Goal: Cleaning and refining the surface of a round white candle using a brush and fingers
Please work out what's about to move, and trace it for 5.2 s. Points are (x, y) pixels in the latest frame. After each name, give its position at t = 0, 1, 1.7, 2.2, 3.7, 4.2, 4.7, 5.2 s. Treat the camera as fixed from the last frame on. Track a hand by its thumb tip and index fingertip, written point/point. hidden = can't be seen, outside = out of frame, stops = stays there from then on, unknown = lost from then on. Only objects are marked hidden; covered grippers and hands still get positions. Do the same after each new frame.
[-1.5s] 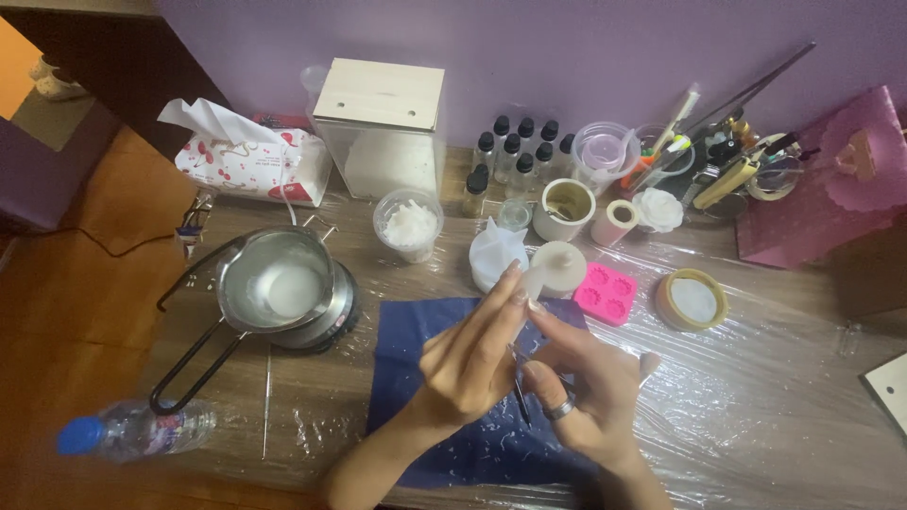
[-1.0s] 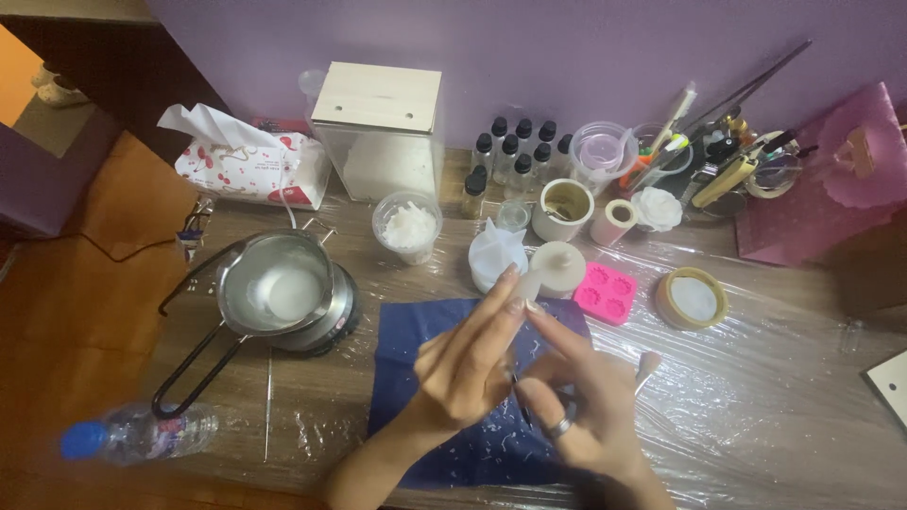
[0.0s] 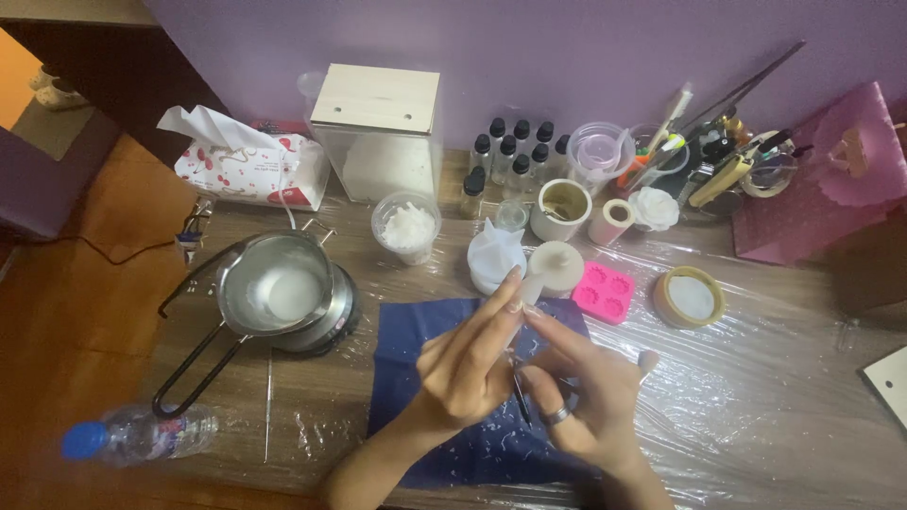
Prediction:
round white candle disc: (523, 303) (523, 316) (531, 318) (538, 319) (469, 246) (450, 259) (434, 282) (432, 310)
thin metal carving tool: hidden hidden hidden hidden hidden (618, 386) (590, 343) (572, 353)
left hand: (510, 345)/(518, 305) (503, 337)/(516, 311) (519, 339)/(522, 311) (515, 336)/(526, 317) (407, 261)/(448, 217) (374, 262)/(418, 208) (346, 294)/(399, 217) (347, 304)/(405, 244)
right hand: (530, 369)/(534, 314) (525, 370)/(541, 315) (527, 373)/(542, 317) (547, 354)/(543, 312) (645, 369)/(600, 298) (580, 369)/(552, 316) (515, 350)/(509, 335) (526, 349)/(512, 310)

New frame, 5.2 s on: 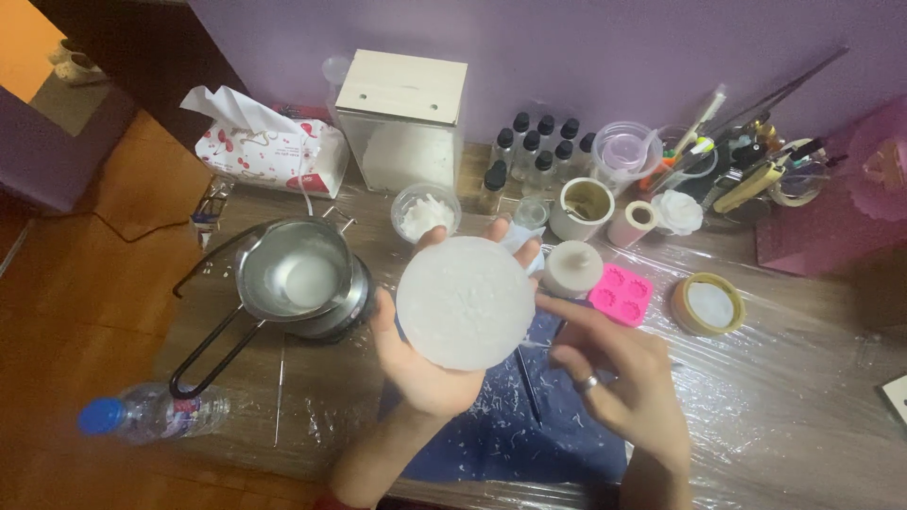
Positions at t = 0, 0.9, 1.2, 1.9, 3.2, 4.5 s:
round white candle disc: (465, 303) (495, 286) (519, 296) (548, 301) (541, 350) (526, 350)
thin metal carving tool: (602, 354) hidden hidden hidden (614, 376) (615, 376)
left hand: (380, 293)/(440, 235) (495, 291)/(463, 224) (520, 291)/(507, 225) (560, 321)/(558, 284) (572, 378)/(566, 331) (559, 358)/(553, 324)
right hand: (555, 347)/(541, 308) (562, 351)/(564, 296) (572, 356)/(567, 315) (585, 321)/(604, 268) (578, 371)/(599, 373) (578, 367)/(594, 363)

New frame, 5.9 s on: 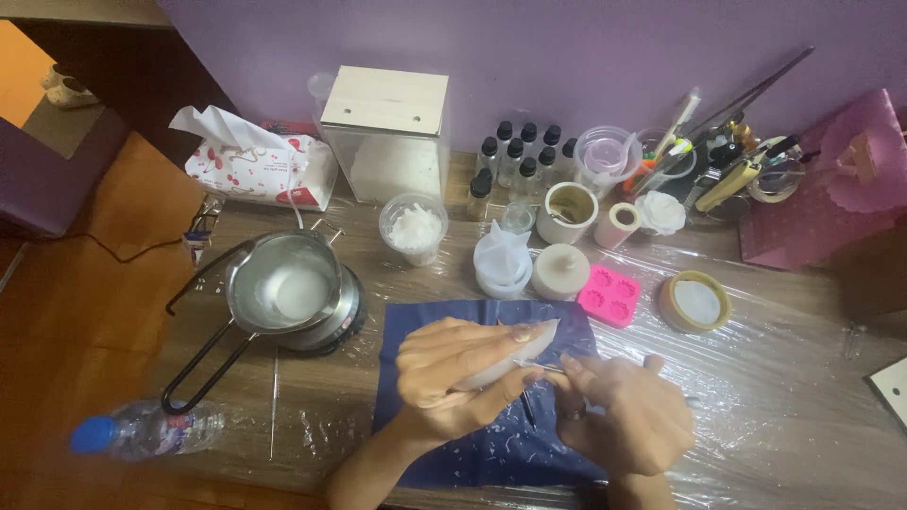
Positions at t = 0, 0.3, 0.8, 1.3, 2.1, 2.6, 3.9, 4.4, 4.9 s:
round white candle disc: (507, 358) (506, 357) (503, 359) (504, 356) (510, 358) (503, 352) (538, 327) (535, 320) (548, 347)
thin metal carving tool: (604, 381) (604, 381) (605, 383) (619, 371) (625, 375) hidden (598, 349) (576, 357) (586, 373)
left hand: (538, 364)/(527, 337) (533, 361)/(528, 332) (533, 359)/(528, 334) (538, 352)/(531, 339) (545, 366)/(540, 351) (480, 339)/(484, 316) (525, 315)/(546, 280) (555, 358)/(551, 271) (554, 411)/(570, 280)
right hand: (560, 380)/(568, 364) (559, 372)/(573, 368) (554, 373)/(569, 366) (569, 351)/(591, 364) (576, 370)/(544, 335) (545, 400)/(536, 344) (565, 335)/(569, 335) (569, 349)/(540, 336) (564, 363)/(546, 363)

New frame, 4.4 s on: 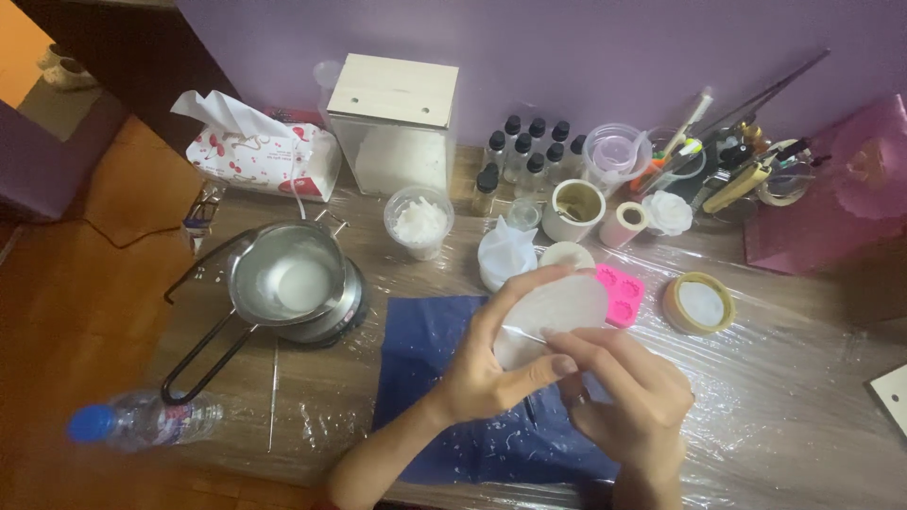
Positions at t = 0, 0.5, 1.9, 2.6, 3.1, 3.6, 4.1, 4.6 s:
round white candle disc: (550, 320) (562, 348) (520, 341) (516, 337) (517, 332) (519, 333) (546, 341) (559, 340)
thin metal carving tool: (588, 358) (599, 374) (607, 380) (599, 375) (593, 376) (590, 372) (595, 368) (613, 388)
left hand: (570, 359)/(567, 270) (567, 413)/(584, 280) (561, 389)/(552, 283) (554, 377)/(548, 292) (550, 373)/(546, 293) (550, 365)/(544, 293) (558, 406)/(571, 271) (564, 385)/(581, 286)
right hand: (581, 350)/(552, 336) (576, 364)/(557, 363) (562, 370)/(550, 356) (560, 358)/(548, 351) (562, 357)/(547, 345) (566, 354)/(545, 342) (565, 350)/(556, 351) (585, 366)/(560, 375)

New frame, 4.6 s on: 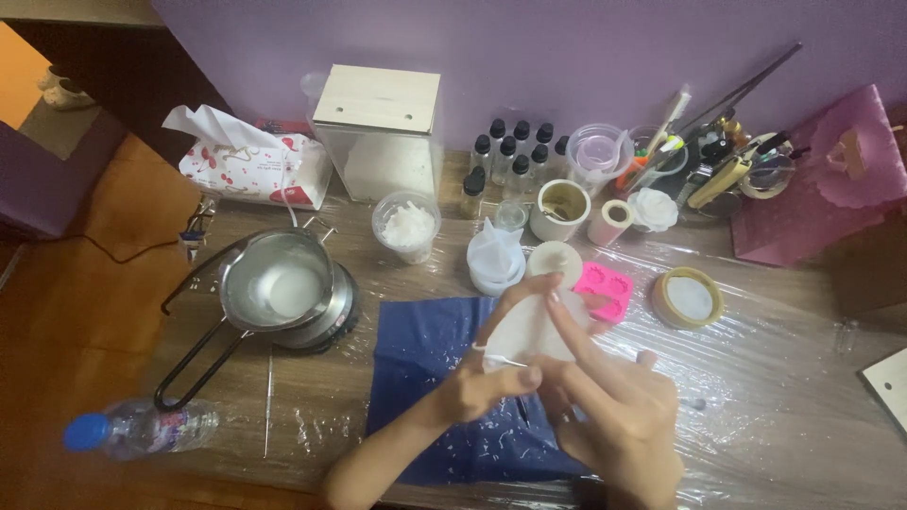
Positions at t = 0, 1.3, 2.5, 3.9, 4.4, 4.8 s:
round white candle disc: (536, 334) (511, 353) (505, 367) (509, 357) stops
thin metal carving tool: (592, 380) (579, 401) (582, 406) (578, 393) stops
left hand: (541, 377)/(557, 281) (541, 421)/(548, 286) (541, 430)/(540, 311) (526, 404)/(532, 302) stops
right hand: (565, 360)/(541, 369) (545, 405)/(527, 393) (537, 419)/(528, 398) (557, 384)/(539, 390) (569, 380)/(539, 387) (577, 384)/(544, 391)

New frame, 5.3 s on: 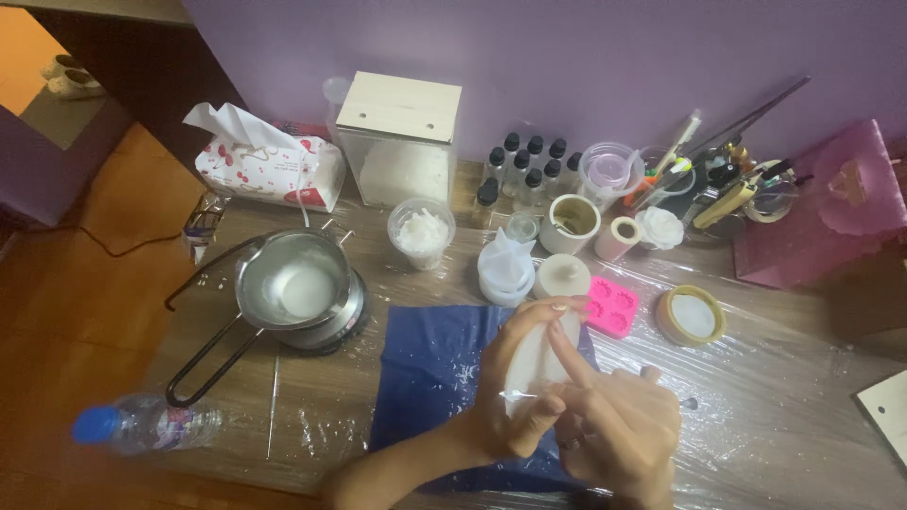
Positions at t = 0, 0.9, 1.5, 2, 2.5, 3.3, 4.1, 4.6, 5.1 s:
round white candle disc: (539, 363) (546, 363) (548, 363) (553, 372) (531, 334) (537, 316) (551, 343) (542, 341) (542, 346)
thin metal carving tool: (599, 399) (614, 397) (616, 396) (657, 379) hidden hidden (640, 374) (642, 372) (661, 369)
left hand: (555, 405)/(562, 313) (571, 410)/(570, 308) (566, 404)/(569, 319) (572, 382)/(585, 331) (465, 286)/(550, 274) (498, 312)/(558, 258) (573, 374)/(596, 300) (572, 371)/(578, 289) (584, 389)/(577, 291)
right hand: (587, 386)/(551, 387) (576, 393)/(562, 389) (595, 385)/(562, 376) (634, 352)/(613, 348) (676, 381)/(625, 330) (634, 339)/(602, 336) (585, 356)/(583, 367) (583, 356)/(580, 373) (604, 343)/(602, 359)

